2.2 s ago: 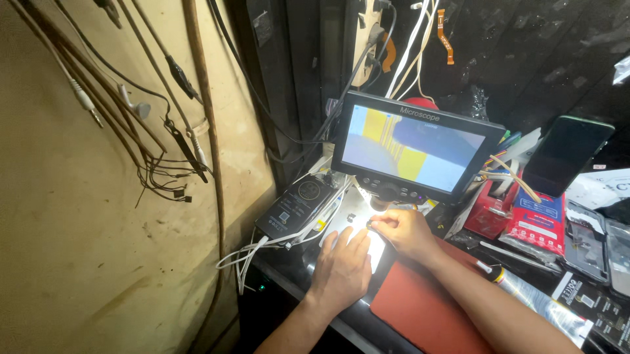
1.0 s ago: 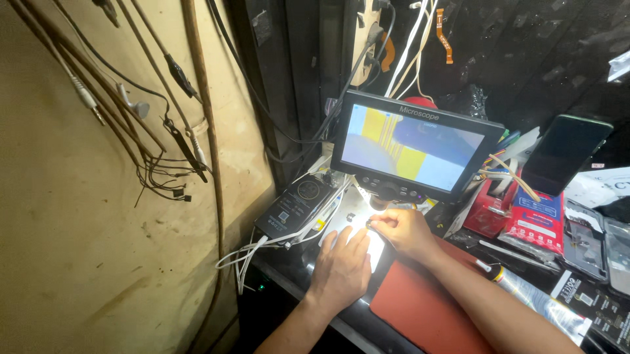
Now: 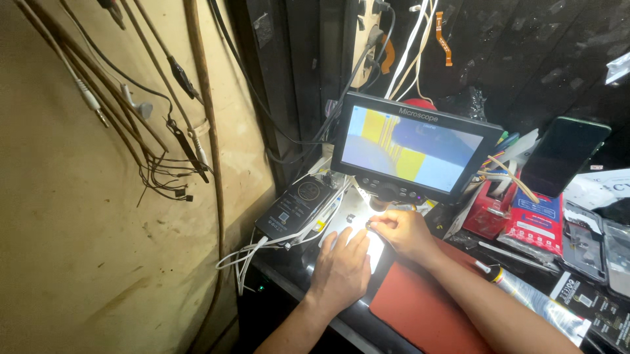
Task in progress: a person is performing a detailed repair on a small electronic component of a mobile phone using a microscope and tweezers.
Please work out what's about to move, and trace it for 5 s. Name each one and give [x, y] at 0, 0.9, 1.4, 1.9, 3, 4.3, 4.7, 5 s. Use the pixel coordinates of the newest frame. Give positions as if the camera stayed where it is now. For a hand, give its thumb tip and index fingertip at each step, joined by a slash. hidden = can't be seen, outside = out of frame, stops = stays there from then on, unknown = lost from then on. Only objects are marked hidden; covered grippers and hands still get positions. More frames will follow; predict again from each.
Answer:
right hand: [373, 224]/[370, 224] [373, 224]/[370, 224] [373, 224]/[370, 224] [373, 224]/[370, 224] [374, 224]/[370, 224] [383, 220]/[388, 228] [396, 226]/[375, 228] [386, 231]/[370, 230]

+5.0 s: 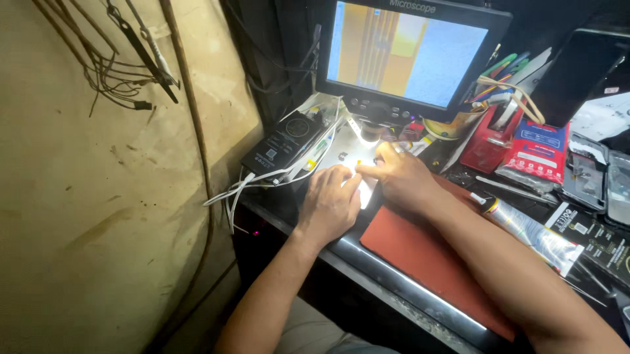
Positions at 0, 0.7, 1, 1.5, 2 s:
right hand: [379, 165]/[363, 165] [390, 148]/[380, 134] [388, 149]/[380, 135] [383, 160]/[369, 165] [390, 169]/[368, 168]

